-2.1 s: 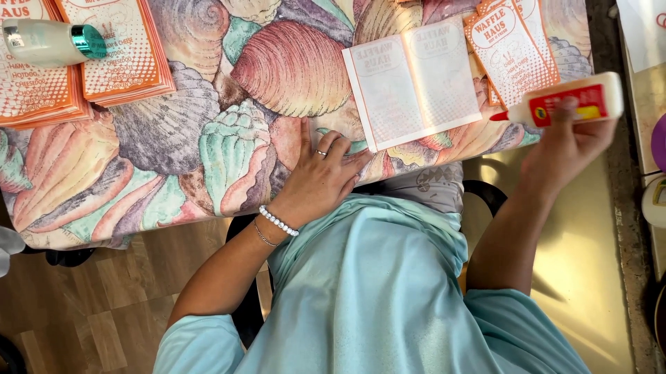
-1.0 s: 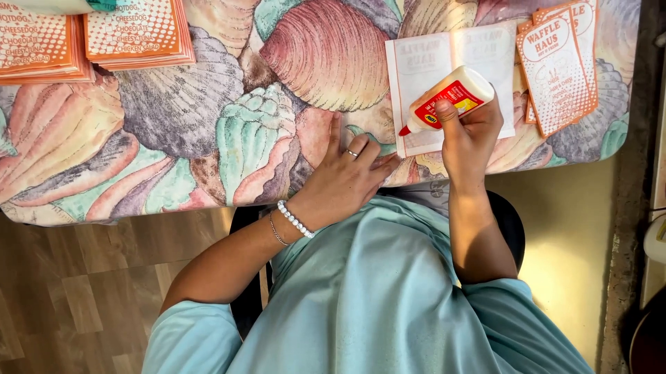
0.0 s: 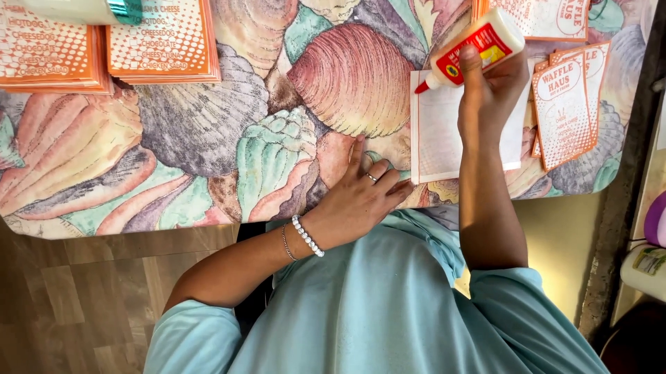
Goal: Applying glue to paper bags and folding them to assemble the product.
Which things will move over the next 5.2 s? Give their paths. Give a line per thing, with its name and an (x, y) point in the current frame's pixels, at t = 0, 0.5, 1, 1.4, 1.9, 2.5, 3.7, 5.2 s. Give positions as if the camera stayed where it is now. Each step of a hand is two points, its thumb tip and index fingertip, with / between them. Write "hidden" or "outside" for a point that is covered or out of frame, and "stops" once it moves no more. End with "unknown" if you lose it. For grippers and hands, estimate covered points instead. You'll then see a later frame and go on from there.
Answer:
white glue bottle with red cap: (473, 52) (525, 36) outside (616, 184) (603, 178) (639, 197) stops
Waffle Haus paper bag: (461, 124) (461, 124) (477, 119) (456, 114) (449, 133) (501, 197) (435, 282) (535, 220)
left hand: (395, 198)/(408, 184) (395, 211)/(414, 189) (460, 122)/(471, 105) (452, 108)/(481, 58) (465, 106)/(497, 67) (506, 184)/(563, 189) (481, 274)/(545, 286) (569, 240)/(569, 208)
right hand: (464, 46)/(478, 46) (535, 26)/(534, 41) outside (614, 182)/(627, 203) (609, 176)/(607, 188) outside (481, 269)/(500, 228) (596, 233)/outside

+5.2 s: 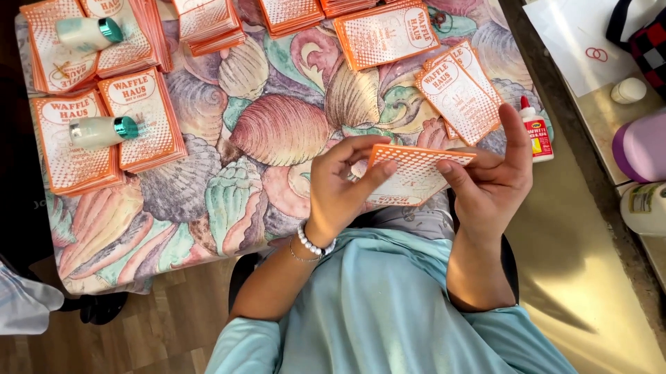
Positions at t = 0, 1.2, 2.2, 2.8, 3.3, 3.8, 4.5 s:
Waffle Haus paper bag: (414, 175) (405, 178) (399, 187) (403, 177) (400, 182) (384, 183) (376, 177)
left hand: (393, 166)/(387, 144) (386, 157)/(385, 154) (395, 170)/(394, 168) (381, 167)/(382, 167) (374, 170)/(374, 166) (377, 168)/(377, 164) (343, 166)/(341, 166)
right hand: (441, 161)/(508, 112) (428, 158)/(499, 104) (404, 165)/(405, 171) (429, 174)/(441, 148) (430, 165)/(465, 120) (395, 153)/(389, 164) (426, 181)/(449, 129)

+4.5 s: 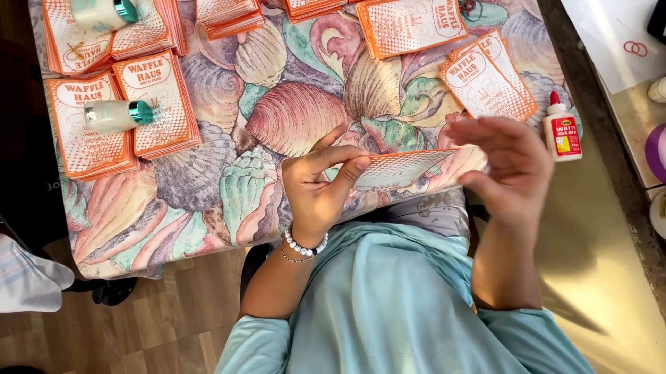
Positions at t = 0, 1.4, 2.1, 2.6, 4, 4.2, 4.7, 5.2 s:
Waffle Haus paper bag: (401, 169) (373, 124) (425, 174) (432, 176) (415, 171) (399, 179) (409, 183) (425, 185)
left hand: (365, 157)/(363, 157) (297, 125)/(304, 122) (371, 151)/(364, 141) (374, 155)/(372, 152) (382, 156)/(381, 152) (393, 157)/(398, 156) (370, 164)/(368, 165) (354, 162)/(353, 158)
right hand: (452, 175)/(480, 121) (420, 149)/(437, 121) (471, 154)/(521, 110) (485, 153)/(550, 107) (421, 162)/(453, 121) (399, 161)/(403, 159) (459, 171)/(466, 176) (467, 180)/(518, 123)

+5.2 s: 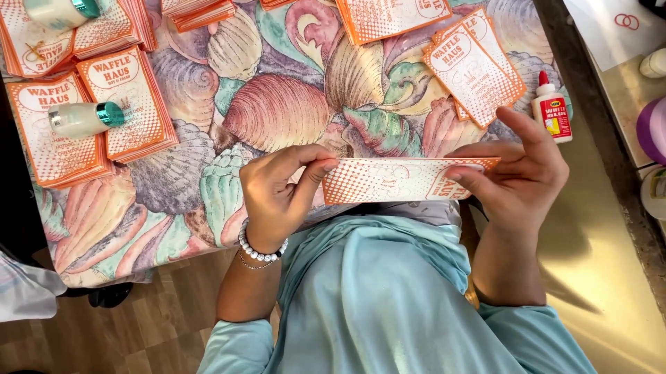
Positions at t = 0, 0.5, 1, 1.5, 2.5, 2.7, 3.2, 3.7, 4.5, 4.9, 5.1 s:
Waffle Haus paper bag: (406, 180) (409, 177) (408, 180) (367, 154) (374, 163) (375, 166) (361, 176) (411, 170) (475, 63) (469, 94) (464, 100)
left hand: (329, 159)/(328, 155) (332, 160)/(332, 159) (339, 159)/(343, 159) (286, 131)/(284, 135) (287, 150)/(291, 145) (298, 150)/(297, 148) (326, 143)/(328, 146) (341, 140)/(339, 144) (400, 98)/(408, 97) (476, 60)/(430, 53) (461, 75)/(436, 58)
right hand: (450, 172)/(501, 110) (468, 151)/(522, 97) (472, 146)/(512, 95) (482, 125)/(484, 88) (450, 123)/(499, 71) (453, 119)/(498, 72) (359, 138)/(361, 139) (433, 123)/(424, 104) (500, 55)/(505, 59) (467, 72)/(491, 57) (460, 74)/(474, 73)

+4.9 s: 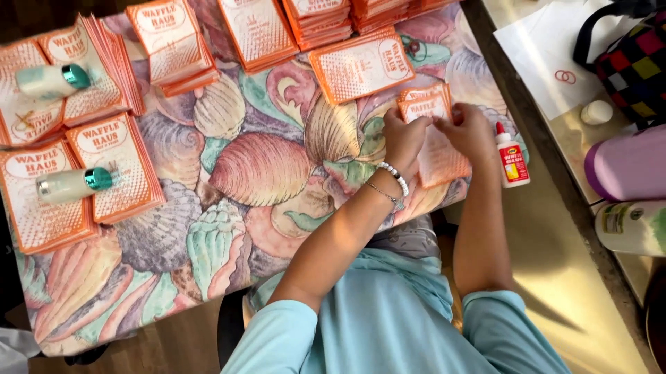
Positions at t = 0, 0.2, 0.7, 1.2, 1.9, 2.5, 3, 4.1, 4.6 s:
Waffle Haus paper bag: (437, 143) (433, 150) (415, 127) (398, 110) (366, 72) hidden hidden hidden hidden
small pile of Waffle Haus paper bags: (429, 130) (432, 135) (413, 122) (394, 105) (363, 65) hidden hidden hidden hidden
thick stack of Waffle Haus paper bags: (361, 65) (361, 65) (361, 65) (361, 65) (364, 74) (366, 67) (342, 112) (329, 106) (324, 105)
left hand: (439, 118)/(399, 109) (427, 130)/(405, 113) (396, 129)/(394, 107) (388, 100)/(392, 88) (348, 76)/(309, 64) (330, 84)/(330, 71) (285, 107)/(294, 96) (305, 114)/(283, 91) (306, 116)/(283, 91)
right hand: (433, 124)/(454, 110) (427, 128)/(439, 126) (426, 125)/(434, 106) (417, 99)/(446, 46) (378, 68)/(408, 49) (395, 73)/(424, 25) (364, 132)/(375, 86) (324, 105)/(321, 104) (322, 111)/(313, 99)

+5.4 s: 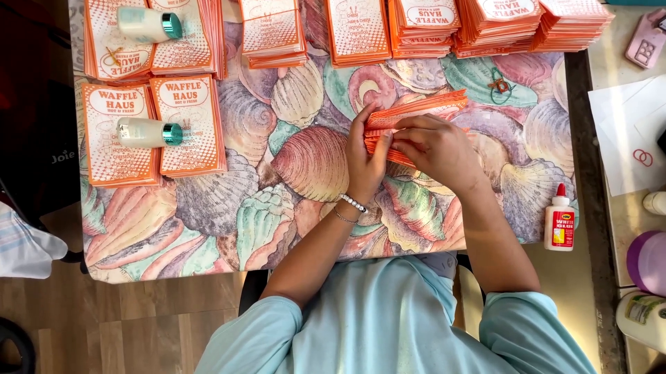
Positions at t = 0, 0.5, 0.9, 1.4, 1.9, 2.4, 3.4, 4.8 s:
left hand: (386, 130)/(374, 103) (385, 142)/(370, 109) (401, 139)/(387, 137) (397, 140)/(381, 153) (396, 123)/(372, 104) (385, 107)/(385, 114) (385, 115)/(387, 117) (399, 137)/(383, 136)
right hand: (396, 142)/(396, 140) (405, 130)/(401, 130) (409, 132)/(401, 122) (421, 109)/(411, 104) (521, 120)/(464, 81) (496, 131)/(460, 103) (449, 155)/(466, 80) (459, 138)/(469, 85)

